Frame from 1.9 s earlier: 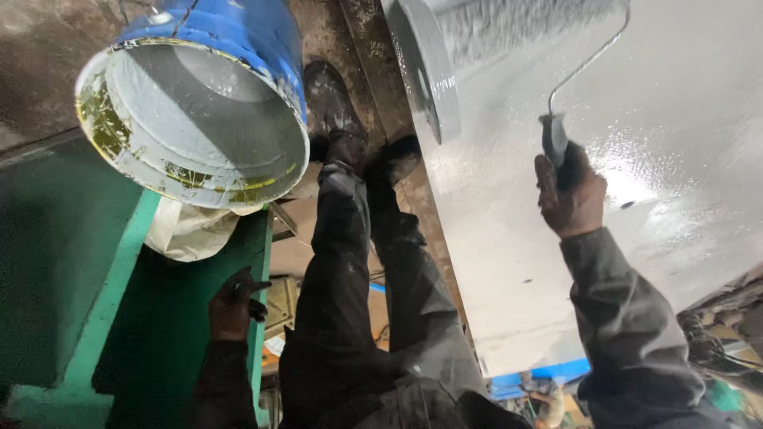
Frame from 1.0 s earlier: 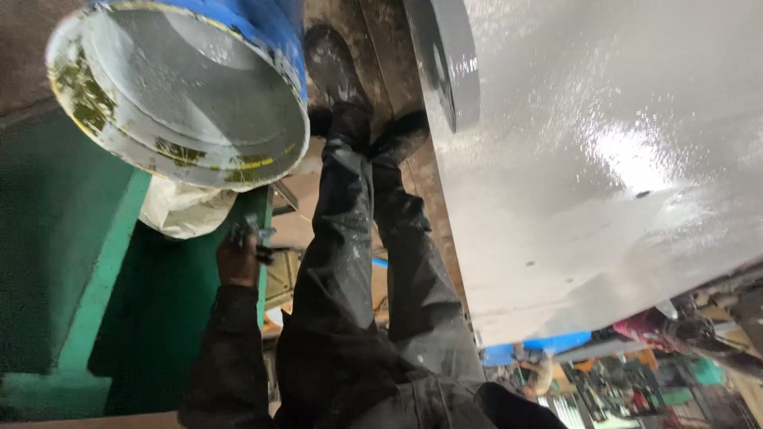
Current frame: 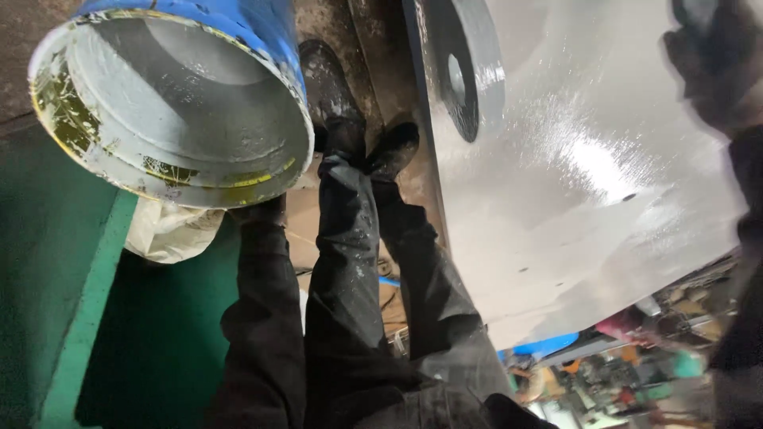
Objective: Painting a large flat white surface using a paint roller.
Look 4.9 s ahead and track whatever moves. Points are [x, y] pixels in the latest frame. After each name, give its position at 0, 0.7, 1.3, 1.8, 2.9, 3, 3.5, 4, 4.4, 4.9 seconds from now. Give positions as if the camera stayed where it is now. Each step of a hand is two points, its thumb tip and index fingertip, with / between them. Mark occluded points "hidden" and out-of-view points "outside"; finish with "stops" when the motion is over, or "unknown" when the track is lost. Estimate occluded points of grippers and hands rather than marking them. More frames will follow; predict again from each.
paint roller: hidden [545, 51] [538, 86] [533, 111] [574, 197] [582, 197] [583, 182] [593, 168] [549, 159] [514, 187]
blue paint bucket: [176, 86] [176, 86] [176, 86] [176, 86] [176, 86] [176, 86] [139, 37] [123, 59] [376, 207] [349, 256]
left hand: [229, 190]/[251, 168] [195, 155]/[231, 133] [179, 112]/[210, 92] [212, 116]/[229, 80] [149, 189]/[168, 154] [112, 218]/[132, 178] [69, 198]/[8, 166] outside [157, 326]/[196, 325] [283, 283]/[277, 266]

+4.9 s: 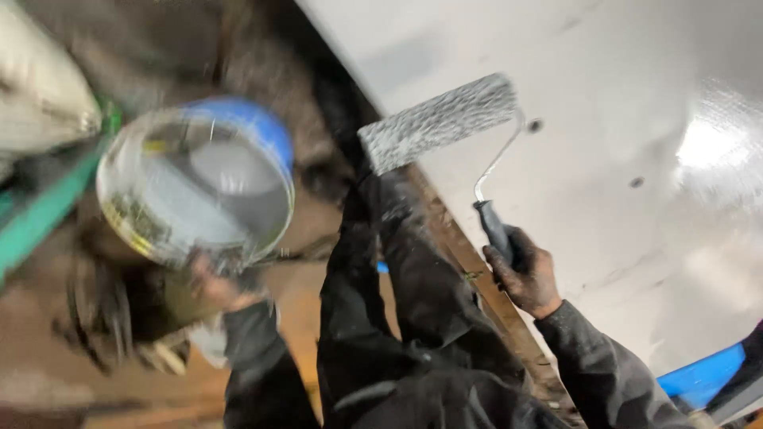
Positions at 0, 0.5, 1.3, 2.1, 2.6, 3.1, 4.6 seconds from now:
paint roller: [439, 124] [356, 201] [307, 186] [295, 175] [316, 179] [317, 177] [265, 231]
blue paint bucket: [200, 181] [260, 211] [269, 249] stops
left hand: [198, 256]/[202, 244] [268, 278]/[266, 272] [366, 364]/[364, 354] [382, 379]/[386, 371] [338, 379]/[342, 368] [316, 383]/[317, 373] [300, 365]/[303, 354]
right hand: [489, 251]/[497, 233] [443, 285]/[438, 257] [320, 200]/[326, 192] [328, 212]/[332, 202] [331, 218]/[339, 209] [334, 209]/[337, 198] [320, 288]/[319, 261]

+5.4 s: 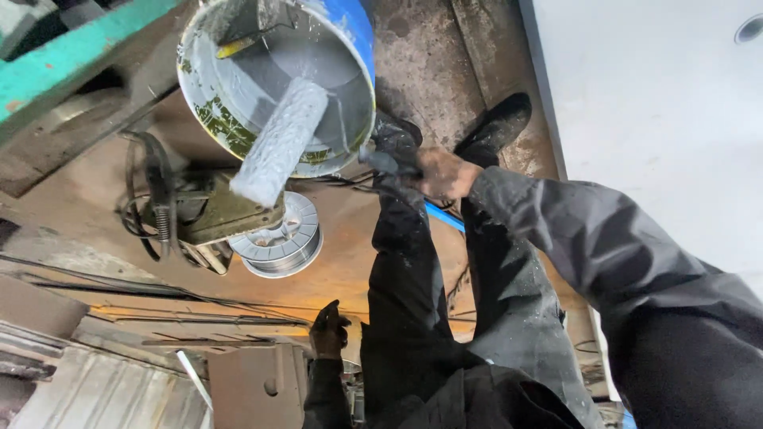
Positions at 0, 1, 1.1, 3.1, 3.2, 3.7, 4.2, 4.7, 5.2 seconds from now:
paint roller: [281, 143] [276, 30] [276, 36] hidden hidden [752, 115] [745, 104] [738, 95] outside
left hand: [331, 307]/[336, 299] [297, 277]/[314, 264] [295, 271]/[313, 260] [545, 46]/[528, 35] [545, 56]/[532, 43] [552, 83]/[528, 72] [534, 66]/[536, 69] [578, 70]/[568, 67] [631, 47]/outside
right hand: [410, 187]/[400, 166] [439, 101]/[436, 80] [451, 108]/[435, 72] unknown

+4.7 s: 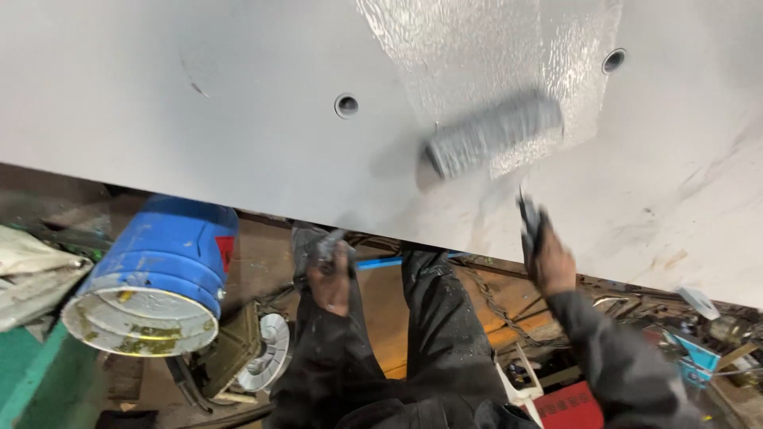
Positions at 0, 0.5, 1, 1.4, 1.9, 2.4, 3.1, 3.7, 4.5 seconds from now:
paint roller: [495, 133] outside [494, 54] [501, 91] [411, 1] [446, 62] [482, 128] [450, 135] [410, 143]
left hand: [339, 247]/[338, 239] [361, 208]/[327, 188] [310, 229]/[300, 230] [262, 308]/[257, 311] [320, 333]/[316, 327] [309, 322]/[307, 314] [333, 333]/[329, 326] [312, 315]/[313, 313] [335, 352]/[336, 347]
right hand: [530, 234]/[548, 208] [577, 83]/[610, 33] outside [563, 173]/[578, 147] [524, 49]/[540, 0] [514, 32]/outside [547, 205]/[558, 174] [404, 111]/[413, 68] [485, 207]/[498, 181]

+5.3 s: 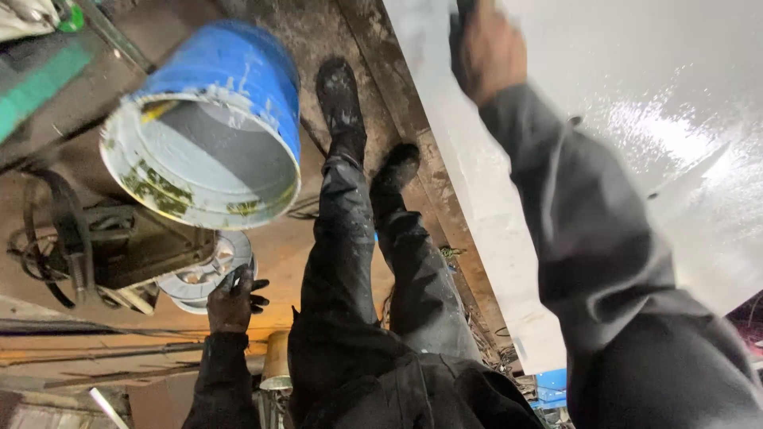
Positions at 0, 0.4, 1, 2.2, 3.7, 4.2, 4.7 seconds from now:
paint roller: [463, 12] [474, 156] outside [495, 117] [437, 146] [414, 129] [389, 110]
left hand: [247, 275]/[250, 267] [263, 262]/[262, 259] [229, 264]/[235, 255] [140, 185]/[166, 190] [180, 131]/[171, 132] [208, 141]/[196, 131] [195, 104]/[189, 96]
right hand: [480, 43]/[490, 21] [501, 244]/[515, 236] [481, 35]/[512, 21] [491, 216]/[510, 216] [410, 236]/[431, 231] [491, 100]/[516, 101] [320, 222]/[343, 194]

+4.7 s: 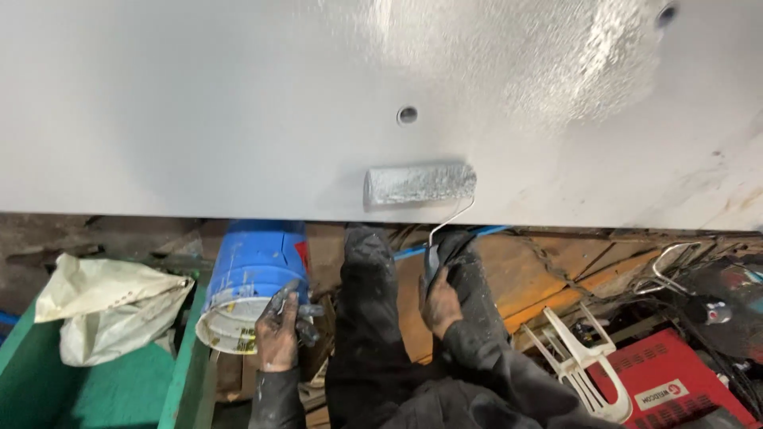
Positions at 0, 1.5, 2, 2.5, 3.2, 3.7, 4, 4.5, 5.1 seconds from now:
paint roller: [420, 185] outside outside [305, 99] [402, 184] [457, 231] [331, 193] [327, 196] hidden
blue paint bucket: [250, 288] [250, 288] [250, 288] [250, 288] [250, 288] [250, 288] [250, 288] [250, 288] [150, 361]
left hand: [294, 295]/[293, 287] [331, 327]/[341, 322] unknown
right hand: [426, 295]/[426, 267] [335, 77]/[361, 63] [352, 105]/[339, 117] [379, 199]/[396, 167] [320, 205]/[314, 186] [520, 286]/[537, 279] [365, 218]/[367, 191] [404, 244]/[413, 231] [326, 181]/[335, 151]

